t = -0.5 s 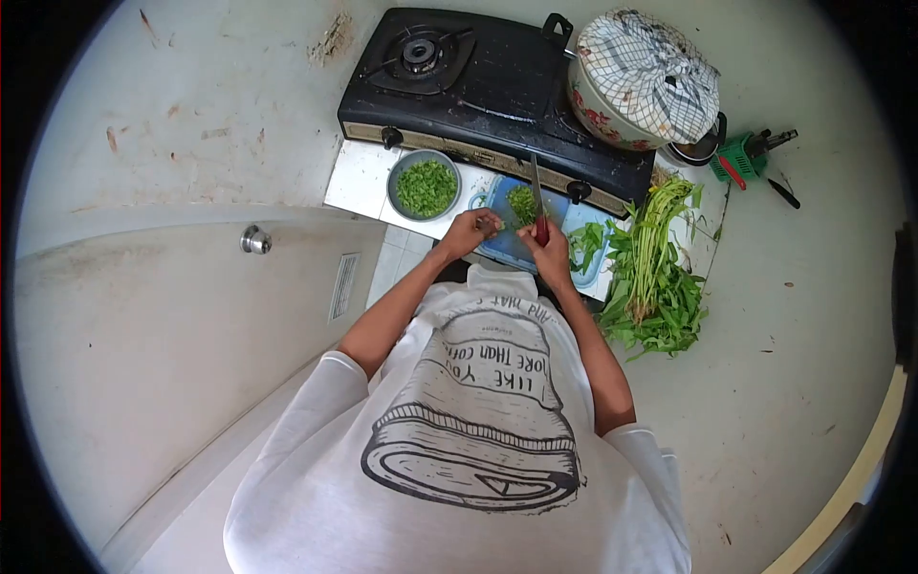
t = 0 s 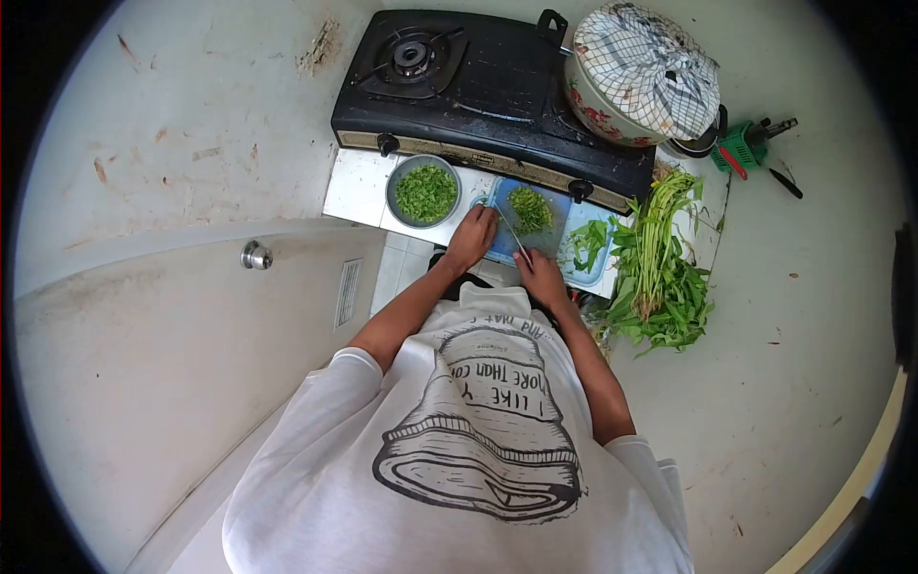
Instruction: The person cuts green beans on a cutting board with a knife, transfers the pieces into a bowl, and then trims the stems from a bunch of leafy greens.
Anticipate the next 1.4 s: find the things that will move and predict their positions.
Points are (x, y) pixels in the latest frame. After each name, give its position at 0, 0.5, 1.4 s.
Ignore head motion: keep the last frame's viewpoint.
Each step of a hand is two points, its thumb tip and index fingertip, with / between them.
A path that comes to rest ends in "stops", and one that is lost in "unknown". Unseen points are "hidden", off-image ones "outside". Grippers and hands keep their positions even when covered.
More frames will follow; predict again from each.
red-handled kitchen knife: (515, 240) (519, 243) (506, 264)
left hand: (494, 225)/(494, 217) (495, 227)/(494, 223) (463, 229)/(463, 227)
right hand: (517, 255)/(527, 260) (518, 258)/(528, 263) (516, 278)/(527, 278)

